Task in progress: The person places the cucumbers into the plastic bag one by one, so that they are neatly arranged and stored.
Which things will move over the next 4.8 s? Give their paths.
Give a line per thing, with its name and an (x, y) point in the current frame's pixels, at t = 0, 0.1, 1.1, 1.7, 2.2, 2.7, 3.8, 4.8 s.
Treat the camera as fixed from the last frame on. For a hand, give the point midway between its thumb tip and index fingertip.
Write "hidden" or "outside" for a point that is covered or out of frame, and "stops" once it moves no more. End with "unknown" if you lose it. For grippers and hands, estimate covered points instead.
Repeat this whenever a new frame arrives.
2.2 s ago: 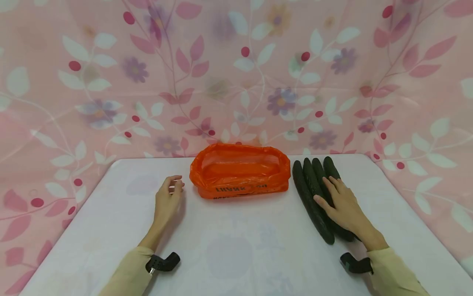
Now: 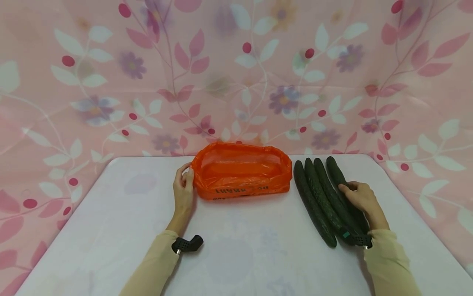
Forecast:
dark green cucumber: (347, 197) (347, 197) (363, 177) (370, 165) (375, 153) (376, 145) (360, 136) (333, 131)
right hand: (344, 186) (344, 185) (365, 166) (375, 158) (376, 150) (374, 146) (355, 138) (326, 136)

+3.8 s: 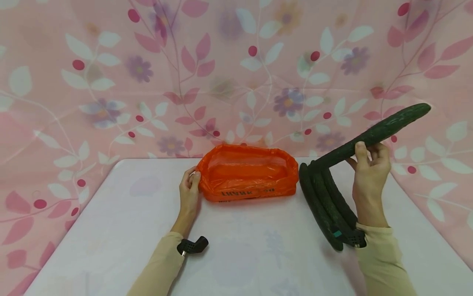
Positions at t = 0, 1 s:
dark green cucumber: (368, 138) (340, 133)
right hand: (362, 140) (333, 138)

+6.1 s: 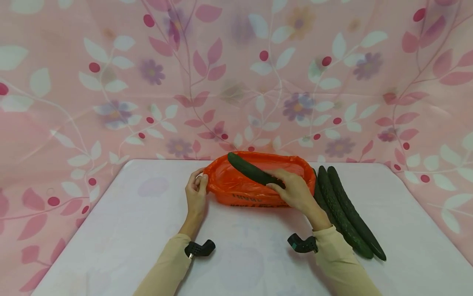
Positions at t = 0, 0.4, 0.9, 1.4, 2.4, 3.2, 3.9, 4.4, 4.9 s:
dark green cucumber: (265, 178) (262, 184) (260, 190) (260, 194) (259, 198) (262, 198) stops
right hand: (264, 179) (260, 185) (258, 190) (257, 195) (257, 199) (261, 193) (283, 179) (294, 174) (308, 170)

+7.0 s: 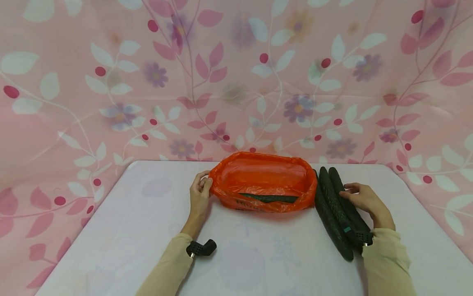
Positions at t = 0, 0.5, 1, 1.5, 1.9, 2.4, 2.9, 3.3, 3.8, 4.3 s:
dark green cucumber: (352, 212) (351, 212) (351, 212) (351, 211) (351, 208) (349, 201) (352, 192) (355, 180) (366, 160) (383, 144)
right hand: (342, 191) (342, 191) (341, 191) (342, 191) (343, 189) (345, 181) (349, 172) (357, 164) (371, 153) (382, 147)

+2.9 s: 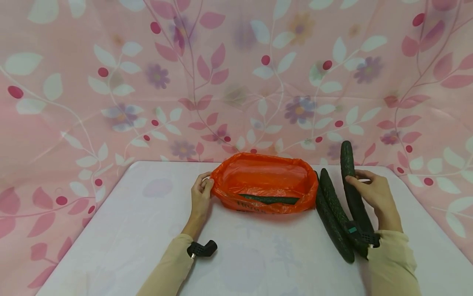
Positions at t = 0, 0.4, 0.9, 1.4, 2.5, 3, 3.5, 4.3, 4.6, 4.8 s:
dark green cucumber: (353, 194) (356, 181) (367, 162) (384, 146) (381, 138) (376, 138) (347, 143) (313, 152) (305, 157) (300, 159)
right hand: (350, 174) (358, 166) (372, 155) (383, 148) (375, 143) (369, 144) (343, 148) (314, 155) (307, 158) (301, 160)

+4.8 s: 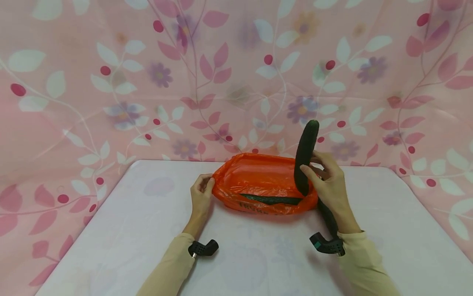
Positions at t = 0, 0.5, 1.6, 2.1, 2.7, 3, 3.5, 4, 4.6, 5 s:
dark green cucumber: (303, 160) (289, 167) (271, 176) (268, 179) (264, 185) (265, 187) (264, 189) (264, 191) stops
right hand: (304, 160) (290, 167) (266, 175) (261, 178) (257, 183) (257, 185) (255, 187) stops

